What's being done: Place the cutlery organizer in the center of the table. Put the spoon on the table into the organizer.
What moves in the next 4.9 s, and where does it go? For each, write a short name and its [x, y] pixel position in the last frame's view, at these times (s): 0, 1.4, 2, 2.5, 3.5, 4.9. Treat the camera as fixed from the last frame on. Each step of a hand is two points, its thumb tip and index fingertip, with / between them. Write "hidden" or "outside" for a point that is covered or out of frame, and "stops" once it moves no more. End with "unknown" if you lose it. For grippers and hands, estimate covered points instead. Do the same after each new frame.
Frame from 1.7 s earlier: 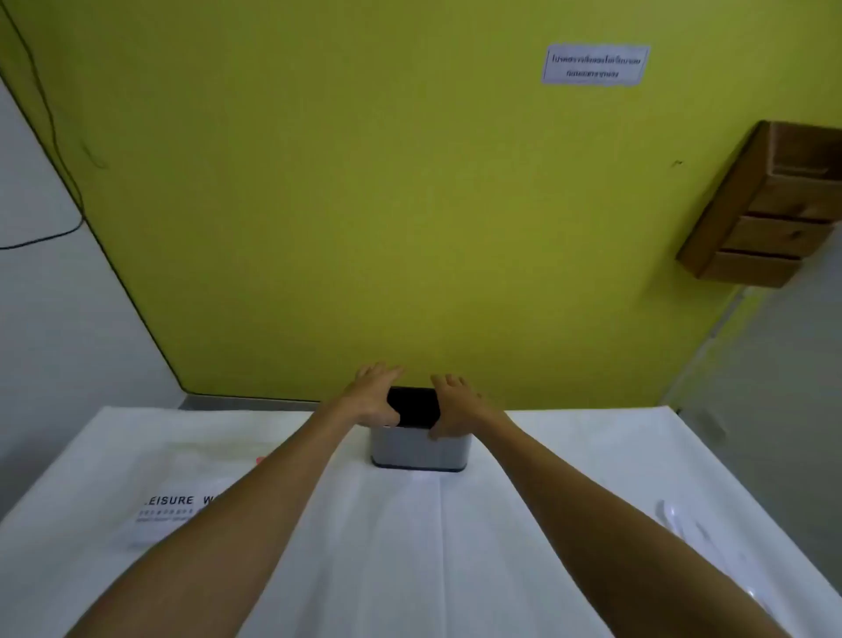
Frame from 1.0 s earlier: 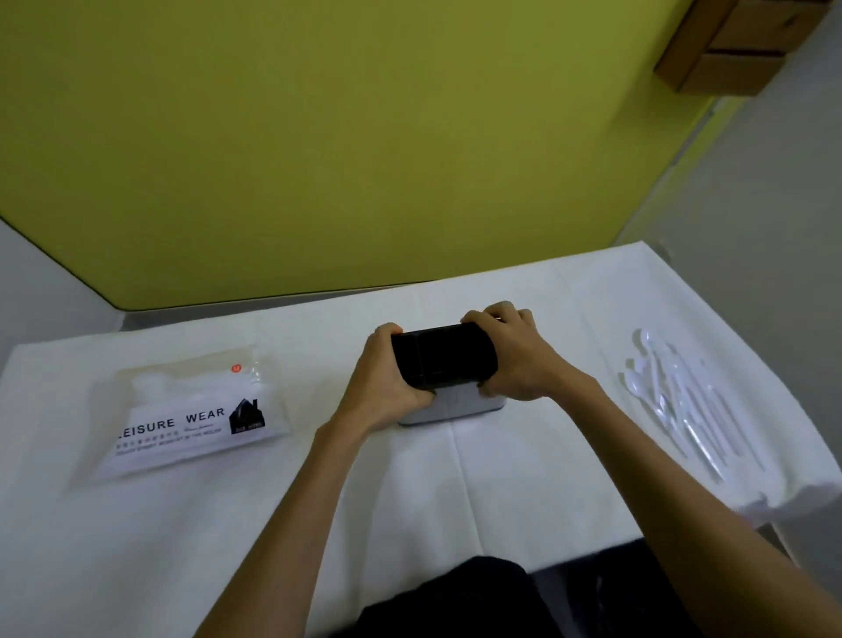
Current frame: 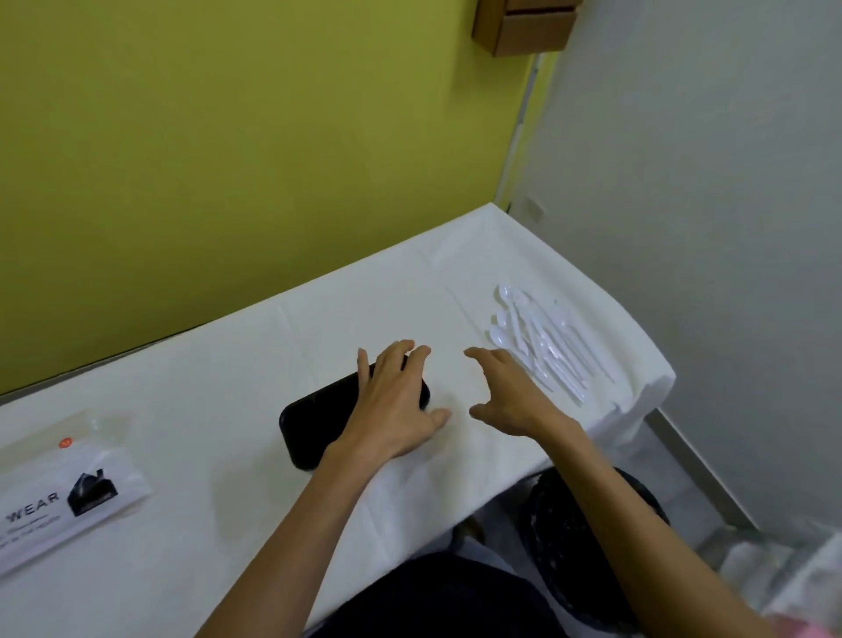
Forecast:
bunch of white plastic spoons: [518, 342] [467, 376] [478, 361] [477, 372] [396, 329] [293, 421]
left hand: [449, 403]/[426, 342] [472, 345]/[475, 339] [485, 318]/[487, 320] [489, 314]/[479, 333] [348, 257]/[367, 296] [512, 351]/[510, 341]
right hand: [474, 410]/[468, 350] [514, 319]/[528, 336] [521, 353]/[516, 364] [521, 350]/[522, 359] [450, 313]/[415, 329] [528, 378]/[526, 367]

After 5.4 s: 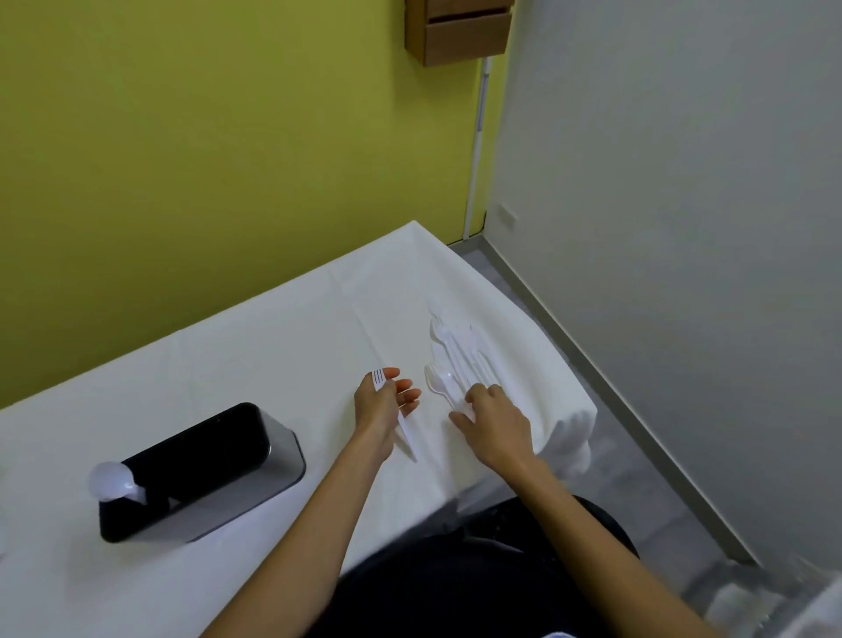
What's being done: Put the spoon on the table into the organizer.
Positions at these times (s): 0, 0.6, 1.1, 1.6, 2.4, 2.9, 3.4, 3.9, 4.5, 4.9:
bunch of white plastic forks: [395, 412] [397, 414] [399, 409] [399, 417] [400, 401] [397, 370] [355, 333] [88, 449] [136, 457] [161, 461]
left hand: [388, 389]/[397, 378] [406, 370]/[408, 378] [412, 353]/[412, 371] [400, 370]/[400, 381] [393, 366]/[397, 366] [383, 320]/[389, 339] [324, 282]/[348, 311] [37, 385]/[87, 406] [161, 417]/[150, 397] [239, 377]/[254, 364]
right hand: [455, 409]/[468, 401] [456, 414]/[466, 406] [438, 396]/[446, 400] [468, 411]/[467, 419] [467, 392]/[471, 402] [429, 381]/[423, 394] [397, 332]/[370, 346] [230, 427]/[221, 408] [226, 429]/[222, 403] [290, 400]/[284, 382]

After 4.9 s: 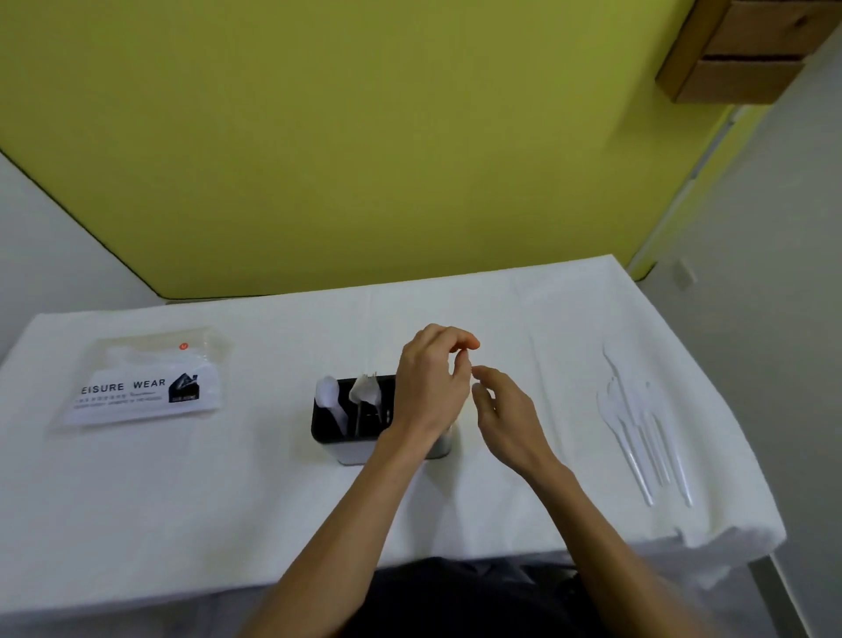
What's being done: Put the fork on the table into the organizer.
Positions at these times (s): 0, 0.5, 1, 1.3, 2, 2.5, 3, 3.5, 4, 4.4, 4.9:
bunch of white plastic knives: [645, 434] [645, 434] [645, 434] [553, 433] [553, 422] [545, 427] [554, 421] [566, 422] [564, 424] [576, 411] [559, 358]
left hand: [458, 352]/[474, 346] [559, 408]/[577, 408] [600, 408]/[589, 426] [568, 393]/[569, 404] [566, 386]/[571, 396] [580, 369]/[568, 388] [568, 388]/[573, 392] [604, 380]/[589, 391] [581, 383]/[576, 389] [612, 355]/[590, 372] [549, 316]/[556, 330]
right hand: [479, 387]/[473, 368] [624, 455]/[632, 443] [610, 454]/[615, 464] [627, 456]/[643, 462] [634, 415]/[639, 411] [609, 430]/[610, 434] [613, 424]/[617, 429] [607, 419]/[603, 438] [660, 452]/[675, 456] [600, 417]/[610, 430] [649, 387]/[609, 394]

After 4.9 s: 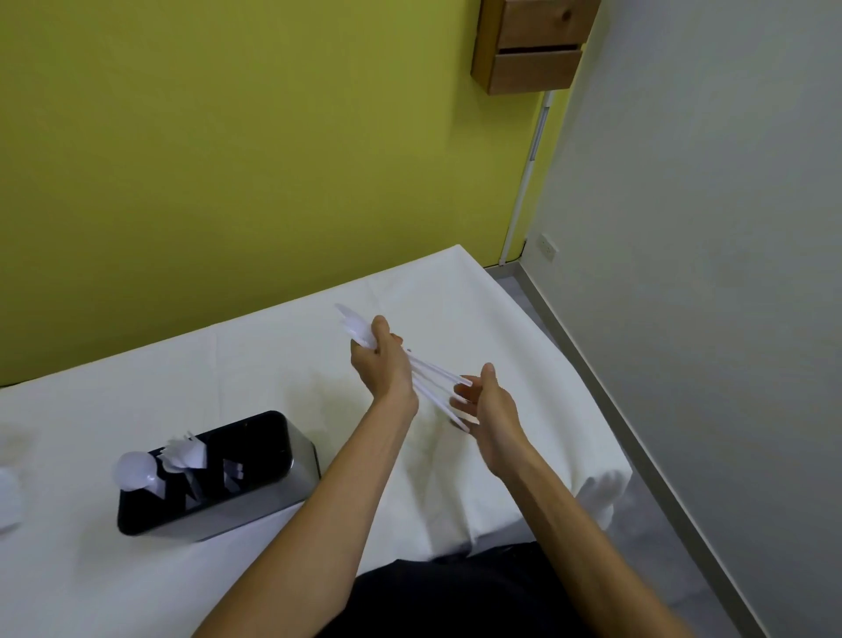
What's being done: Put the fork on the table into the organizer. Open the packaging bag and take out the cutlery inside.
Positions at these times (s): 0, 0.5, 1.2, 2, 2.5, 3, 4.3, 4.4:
clear Leisure Wear packaging bag: [11, 487] [11, 487] [11, 487] [11, 487] [11, 487] [11, 487] [52, 500] [65, 497]
bunch of white plastic knives: [401, 362] [372, 366] [154, 404] [211, 424] [219, 431] stops
left hand: [380, 322]/[390, 334] [372, 328]/[371, 343] [152, 352]/[176, 404] [230, 400]/[212, 395] [224, 387]/[209, 376] outside outside outside
right hand: [487, 368]/[457, 384] [440, 369]/[416, 371] [289, 395]/[272, 391] [279, 430]/[267, 409] [277, 425]/[261, 413] [78, 379]/[65, 367] outside outside

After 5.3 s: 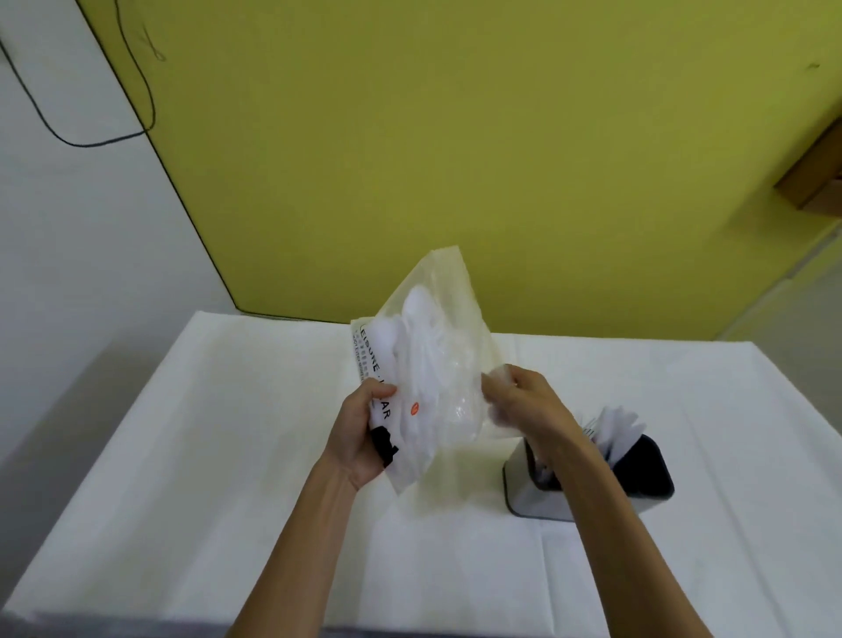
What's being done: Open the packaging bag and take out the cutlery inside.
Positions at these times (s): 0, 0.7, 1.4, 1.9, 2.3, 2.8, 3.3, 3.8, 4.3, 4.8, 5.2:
clear Leisure Wear packaging bag: [428, 368] [702, 369] [770, 486] [776, 489] [788, 477] [799, 491] [786, 475] [806, 490] [810, 492] [815, 498] [738, 501]
bundle of white plastic cutlery: [416, 358] [708, 337] [792, 476] [821, 458] [821, 458] [816, 483] [802, 472] [821, 485] [818, 493] [819, 502] [690, 471]
left hand: [396, 393]/[418, 375] [666, 359]/[656, 350] [714, 479]/[692, 469] outside outside outside outside outside outside outside [677, 440]/[633, 428]
right hand: [473, 375]/[488, 392] outside outside outside outside outside outside outside outside [813, 514]/[799, 511] [777, 510]/[756, 512]

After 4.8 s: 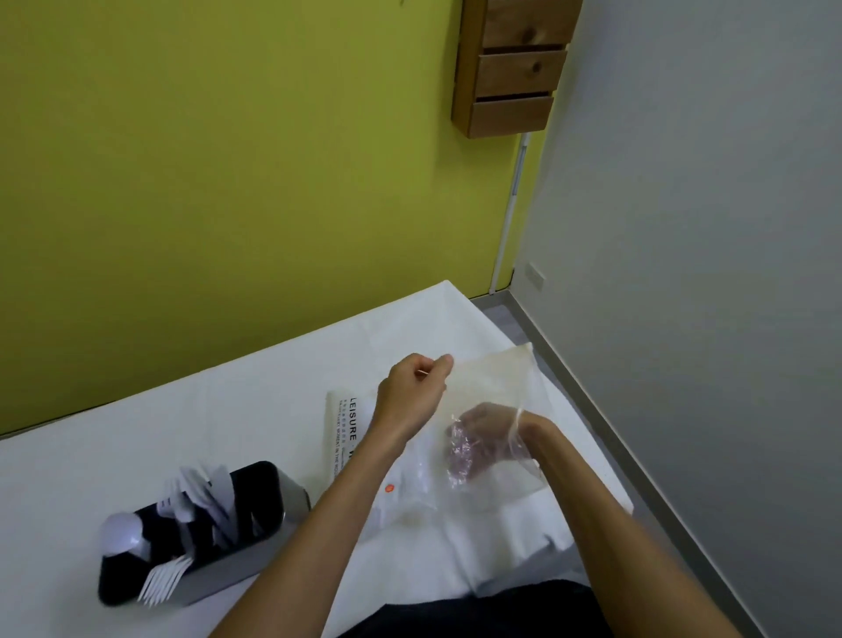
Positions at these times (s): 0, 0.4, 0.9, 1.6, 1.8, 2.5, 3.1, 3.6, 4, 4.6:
clear Leisure Wear packaging bag: [441, 441] [435, 452] [438, 449] [433, 446] [416, 425] [411, 429] [407, 429] [394, 414] [371, 410] [391, 405]
bundle of white plastic cutlery: [410, 460] [387, 445] [412, 432] [416, 433] [449, 422] [440, 415] [432, 422] [488, 403] [506, 417] [498, 454]
left hand: [446, 359]/[444, 379] [349, 428]/[318, 431] [400, 391]/[396, 413] [387, 408]/[372, 395] [362, 388]/[351, 383] [366, 417]/[350, 395] [367, 420]/[346, 406] [348, 410]/[318, 396] [327, 399]/[291, 381] [345, 393]/[317, 369]
right hand: [462, 447]/[454, 449] [425, 463]/[420, 469] [397, 423]/[385, 441] [405, 428]/[403, 434] [425, 411]/[422, 419] [414, 421]/[418, 424] [406, 425]/[415, 417] [462, 409]/[467, 416] [484, 423]/[488, 428] [458, 392]/[448, 387]

